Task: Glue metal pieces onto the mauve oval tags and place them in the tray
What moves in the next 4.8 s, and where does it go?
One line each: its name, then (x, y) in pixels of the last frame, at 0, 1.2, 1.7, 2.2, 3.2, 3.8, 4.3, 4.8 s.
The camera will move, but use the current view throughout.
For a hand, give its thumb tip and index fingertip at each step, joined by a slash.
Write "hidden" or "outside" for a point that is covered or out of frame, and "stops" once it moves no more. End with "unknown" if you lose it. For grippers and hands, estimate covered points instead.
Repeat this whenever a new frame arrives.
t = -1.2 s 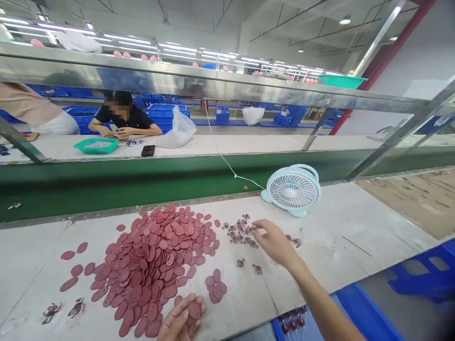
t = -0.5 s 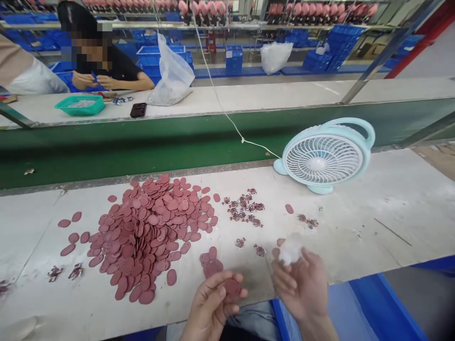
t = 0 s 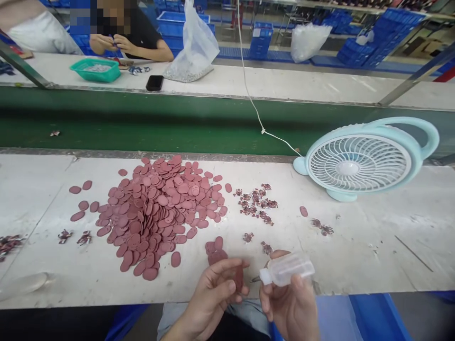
clear plastic glue bottle: (287, 270) (286, 297) (288, 297) (301, 274) (316, 248) stops
small metal piece: (267, 248) (267, 248) (267, 248) (267, 248) (271, 252) (247, 288) (243, 283) (246, 282)
left hand: (237, 279)/(240, 263) (233, 278)/(244, 271) (231, 277)/(242, 270) (231, 277)/(241, 270) (228, 281)/(233, 268) (232, 287)/(233, 270) (234, 292)/(233, 275) (239, 292)/(237, 302)
right hand: (292, 270)/(274, 259) (267, 293)/(277, 274) (273, 292)/(274, 273) unknown

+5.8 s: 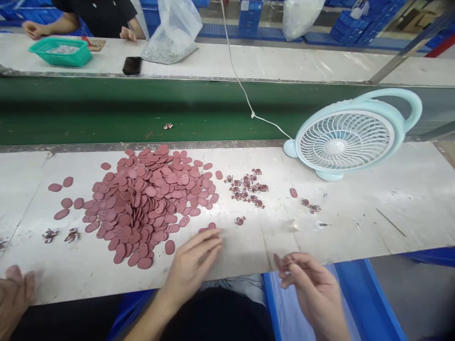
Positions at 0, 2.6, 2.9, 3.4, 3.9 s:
clear plastic glue bottle: (304, 225) (304, 225) (304, 225) (295, 233) (276, 247)
mauve oval tag: hidden (199, 260) (211, 257) (230, 262) (228, 267)
left hand: (218, 250)/(226, 243) (195, 261)/(199, 253) (206, 258)/(208, 251) (225, 264)/(229, 252) (230, 277)/(231, 250)
right hand: (291, 263)/(289, 259) (236, 173)/(237, 165) (316, 235)/(293, 223) (305, 228)/(286, 225) (282, 242)/(269, 233)

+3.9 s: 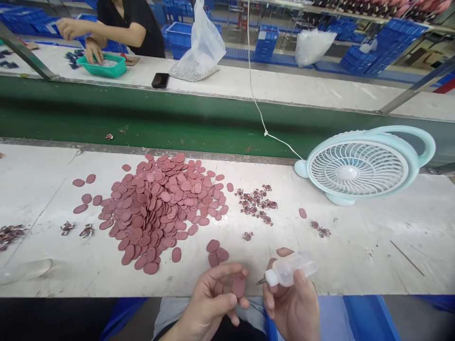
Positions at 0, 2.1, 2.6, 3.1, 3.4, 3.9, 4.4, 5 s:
clear plastic glue bottle: (289, 270) hidden (289, 299) (306, 272) (313, 260) (308, 245) stops
mauve oval tag: (238, 285) (240, 282) (241, 284) (240, 283) (236, 278) (225, 272) (221, 271) (231, 277)
small metal piece: (247, 236) (247, 236) (247, 236) (247, 236) (247, 236) (247, 236) (246, 239) (237, 271)
left hand: (240, 296)/(241, 267) (238, 288)/(239, 272) (238, 289)/(239, 273) (238, 288)/(239, 272) (234, 287)/(234, 270) (221, 278)/(222, 264) (220, 277)/(220, 262) (228, 286)/(228, 268)

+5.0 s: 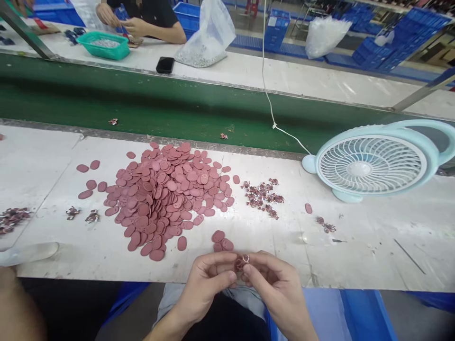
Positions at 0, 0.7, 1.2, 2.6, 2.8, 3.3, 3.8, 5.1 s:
mauve oval tag: (240, 266) (240, 263) (230, 254) (241, 270) (252, 277) (342, 312) (304, 291) hidden
mauve oval tag: hidden hidden hidden hidden hidden hidden (231, 251) (240, 269)
small metal piece: (245, 261) (244, 258) (233, 250) (244, 267) (256, 274) (343, 310) (304, 289) hidden
left hand: (237, 275)/(236, 258) (238, 271)/(236, 274) (228, 259)/(224, 251) (236, 277)/(238, 263) (243, 281)/(247, 264) (228, 256)/(237, 250) (231, 265)/(238, 251) (238, 265)/(239, 253)
right hand: (245, 266)/(239, 260) (244, 265)/(241, 264) (246, 252)/(243, 243) (248, 280)/(242, 265) (262, 282)/(254, 276) (345, 310)/(342, 309) (298, 287)/(301, 285) (326, 288)/(322, 294)

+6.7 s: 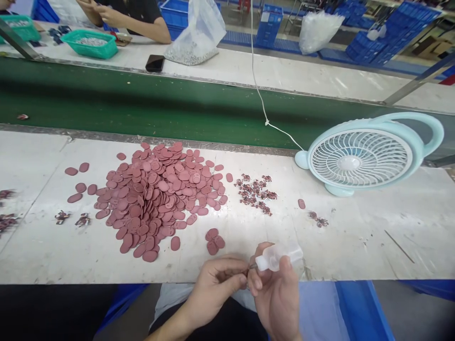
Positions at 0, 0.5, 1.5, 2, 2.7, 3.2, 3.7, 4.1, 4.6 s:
clear plastic glue bottle: (279, 258) (300, 274) (290, 285) (300, 258) (308, 236) stops
mauve oval tag: (245, 273) (244, 269) (244, 268) (243, 269) (236, 264) (227, 262) (225, 261) (226, 261) (236, 269)
small metal piece: hidden hidden hidden hidden hidden hidden hidden (256, 232) (242, 265)
bunch of small metal pieces: hidden hidden (262, 207) (262, 207) (262, 207) (265, 198) (263, 235) (263, 237) (262, 239)
left hand: (252, 279)/(260, 280) (240, 268)/(246, 260) (240, 267)/(247, 258) (241, 268)/(244, 258) (232, 263)/(237, 253) (224, 259)/(228, 250) (222, 258)/(227, 249) (223, 259)/(228, 251) (232, 272)/(234, 260)
right hand: (284, 256)/(262, 251) (290, 271)/(278, 259) (267, 278)/(267, 263) unknown

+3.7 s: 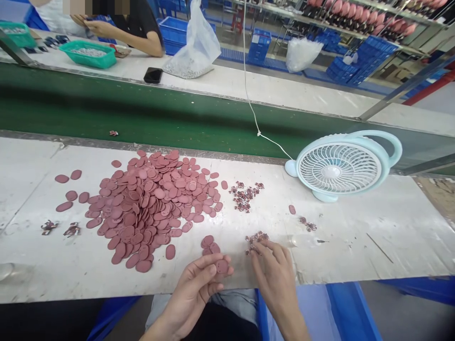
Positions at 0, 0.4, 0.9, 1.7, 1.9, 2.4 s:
mauve oval tag: (221, 267) (222, 267) (232, 274) (235, 276) (235, 274) (236, 272)
small metal piece: hidden (250, 237) (238, 269) (240, 271) (240, 270) (241, 267)
left hand: (217, 264)/(222, 255) (219, 265)/(224, 257) (228, 277)/(230, 266) (234, 279)/(232, 287) stops
right hand: (253, 254)/(251, 243) (251, 241)/(247, 241) (237, 273)/(232, 267) (238, 276)/(233, 272) (239, 277)/(233, 271) (240, 273)/(235, 268)

